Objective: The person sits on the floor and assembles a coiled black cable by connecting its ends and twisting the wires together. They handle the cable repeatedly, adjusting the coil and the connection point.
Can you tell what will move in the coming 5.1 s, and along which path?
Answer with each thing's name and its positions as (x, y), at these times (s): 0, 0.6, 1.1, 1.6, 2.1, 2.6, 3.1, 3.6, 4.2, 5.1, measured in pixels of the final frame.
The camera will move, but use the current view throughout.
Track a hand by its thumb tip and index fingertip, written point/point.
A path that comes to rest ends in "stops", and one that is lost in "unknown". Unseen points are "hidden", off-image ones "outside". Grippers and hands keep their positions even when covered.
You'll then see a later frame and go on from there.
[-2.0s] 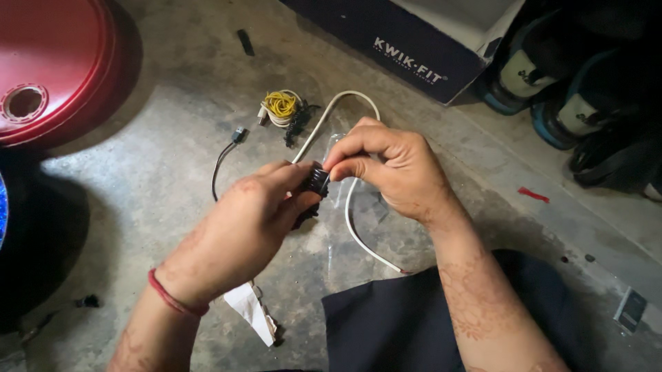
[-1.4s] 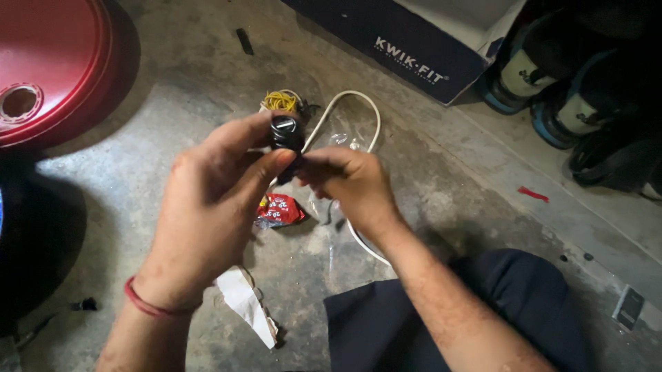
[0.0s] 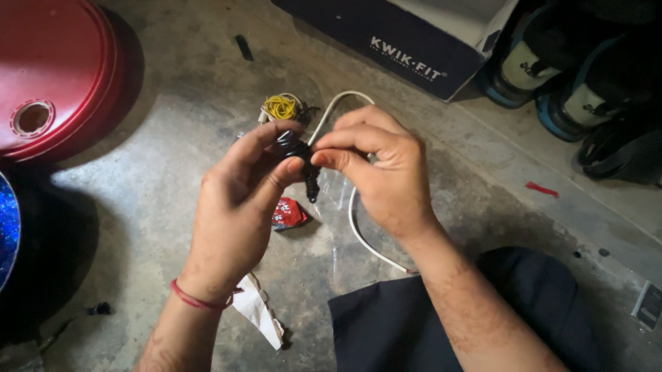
coiled black cable: (300, 158) (307, 163) (301, 161) (275, 156) (285, 157) (294, 169) (286, 158) (282, 156) (270, 161) (283, 157)
left hand: (298, 165)/(295, 128) (294, 169)/(294, 128) (288, 166)/(285, 119) (286, 159)/(267, 160) (285, 163)/(277, 150) (285, 170)/(292, 152) (276, 161)/(280, 138) (302, 169)/(285, 144) (280, 166)/(269, 150) (289, 163)/(276, 139)
right hand: (316, 158)/(319, 146) (334, 147)/(332, 145) (325, 149)/(325, 151) (302, 162)/(307, 161) (305, 168)/(307, 162) (313, 167)/(310, 153) (304, 165)/(300, 159) (298, 168)/(296, 164) (296, 173)/(288, 167) (299, 169)/(296, 159)

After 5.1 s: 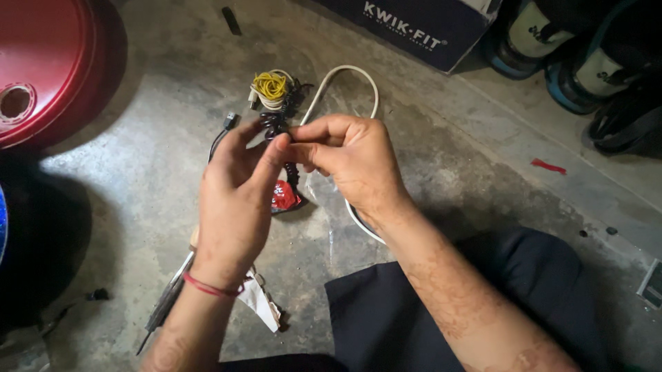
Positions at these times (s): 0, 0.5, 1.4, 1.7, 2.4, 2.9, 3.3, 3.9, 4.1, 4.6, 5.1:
coiled black cable: (277, 134) (272, 144) (284, 149) (282, 146) (275, 147) (261, 148) (260, 150) (257, 140) (253, 137) (272, 131) (293, 143)
left hand: (284, 140)/(269, 115) (282, 148)/(273, 153) (276, 144)/(283, 139) (275, 146)/(278, 134) (297, 152)/(296, 158) (281, 152)/(286, 150) (280, 154)/(282, 144) (277, 149)/(270, 126) (275, 145)/(266, 120) (295, 141)/(276, 120) (314, 150)/(302, 135)
right hand: (294, 148)/(292, 137) (297, 157)/(291, 147) (300, 146)/(301, 130) (296, 153)/(293, 136) (294, 159)/(298, 156) (288, 171)/(290, 159) (291, 169)/(289, 157) (291, 154)/(282, 141) (295, 154)/(286, 144) (308, 151)/(295, 137) (333, 161)/(319, 144)

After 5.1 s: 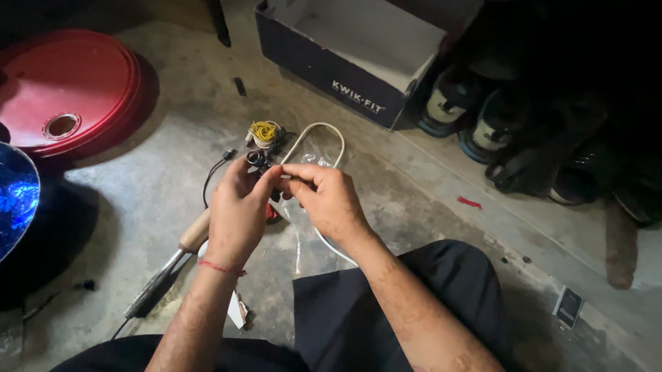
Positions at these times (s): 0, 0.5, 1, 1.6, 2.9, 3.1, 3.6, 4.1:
coiled black cable: (260, 165) (263, 163) (251, 162) (249, 165) (256, 170) (266, 178) (268, 174) (261, 175)
left hand: (275, 171)/(268, 160) (276, 170)/(271, 167) (265, 168)/(264, 160) (258, 170)/(251, 141) (258, 170)/(257, 170) (258, 170)/(261, 166) (259, 171)/(252, 151) (241, 161)/(266, 157)
right hand: (290, 181)/(280, 168) (287, 177)/(279, 168) (273, 179)/(271, 172) (271, 178)/(267, 173) (275, 178)/(273, 174) stops

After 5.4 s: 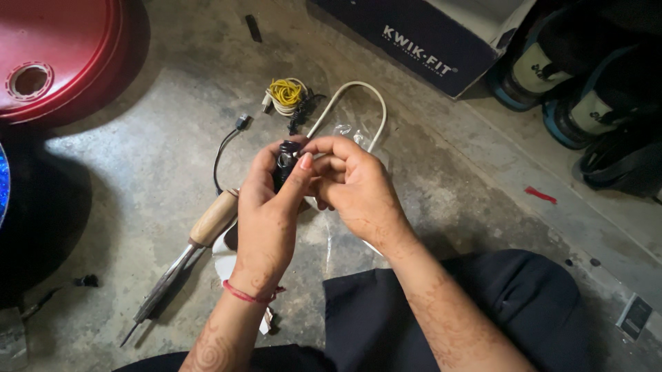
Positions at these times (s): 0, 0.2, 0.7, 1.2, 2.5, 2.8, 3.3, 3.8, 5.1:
coiled black cable: (287, 163) (282, 159) (292, 153) (314, 148) (311, 152) (312, 153) (309, 153) (312, 146) (302, 163)
left hand: (305, 160)/(304, 142) (298, 154)/(303, 137) (298, 156)/(289, 118) (303, 166)/(297, 140) (304, 166)/(309, 144) (296, 164)/(314, 144) (284, 153)/(315, 132) (293, 153)/(309, 130) (301, 182)/(295, 156)
right hand: (306, 179)/(302, 152) (301, 180)/(293, 148) (305, 183)/(291, 169) (311, 167)/(312, 157) (321, 164)/(318, 152) (325, 162)/(326, 152) (326, 158)/(323, 144) (328, 158)/(328, 150) (318, 172)/(320, 161)

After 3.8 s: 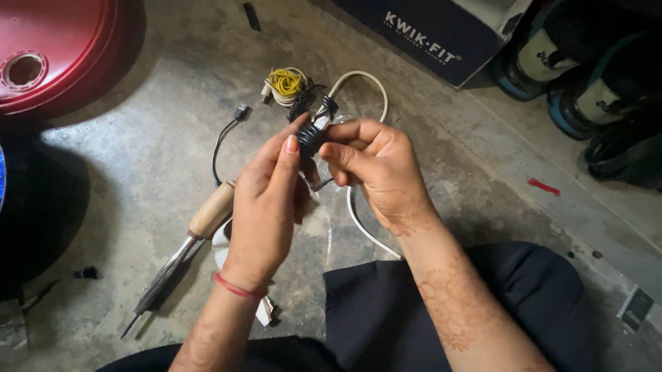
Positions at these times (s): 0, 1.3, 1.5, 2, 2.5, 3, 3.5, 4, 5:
coiled black cable: (311, 136) (302, 155) (300, 155) (309, 161) (322, 166) (314, 177) (309, 148) (299, 154) (333, 176)
left hand: (293, 143)/(309, 120) (301, 174)/(295, 148) (291, 171)/(299, 158) (298, 173)/(301, 174) (311, 181)/(306, 182) (300, 184)/(326, 185) (313, 170)/(293, 142) (303, 174)/(288, 163) (323, 196)/(326, 206)
right hand: (328, 149)/(328, 141) (318, 163)/(320, 153) (319, 164)/(321, 155) (317, 177)/(306, 129) (333, 178)/(316, 154) (327, 181)/(314, 167) (317, 156)/(314, 154) (306, 167)/(303, 160) (337, 174)/(335, 166)

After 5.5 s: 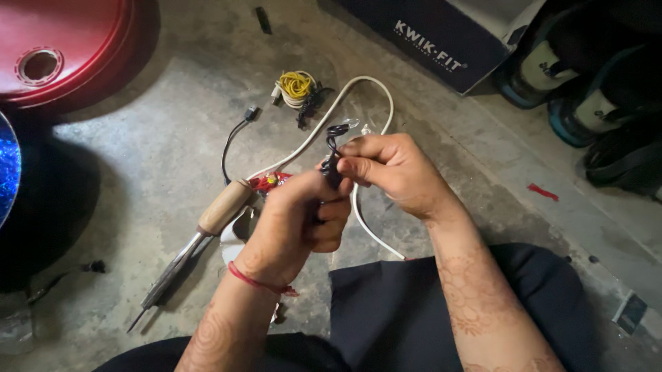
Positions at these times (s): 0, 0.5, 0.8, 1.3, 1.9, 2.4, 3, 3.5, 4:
coiled black cable: (331, 167) (314, 156) (315, 157) (318, 178) (324, 151) (327, 151) (331, 151) (334, 143) (324, 142)
left hand: (329, 188)/(334, 194) (327, 168)/(312, 156) (327, 163)/(319, 165) (297, 162)/(328, 163) (326, 160)/(311, 129) (328, 167)/(315, 117) (331, 172)/(324, 120) (331, 161)/(329, 123) (320, 154)/(318, 123)
right hand: (344, 165)/(333, 167) (330, 153)/(327, 147) (337, 152)/(324, 142) (342, 164)/(322, 151) (345, 146)/(335, 142) (345, 141)/(346, 121) (344, 151)/(336, 124) (346, 147)/(340, 117) (344, 148)/(336, 124)

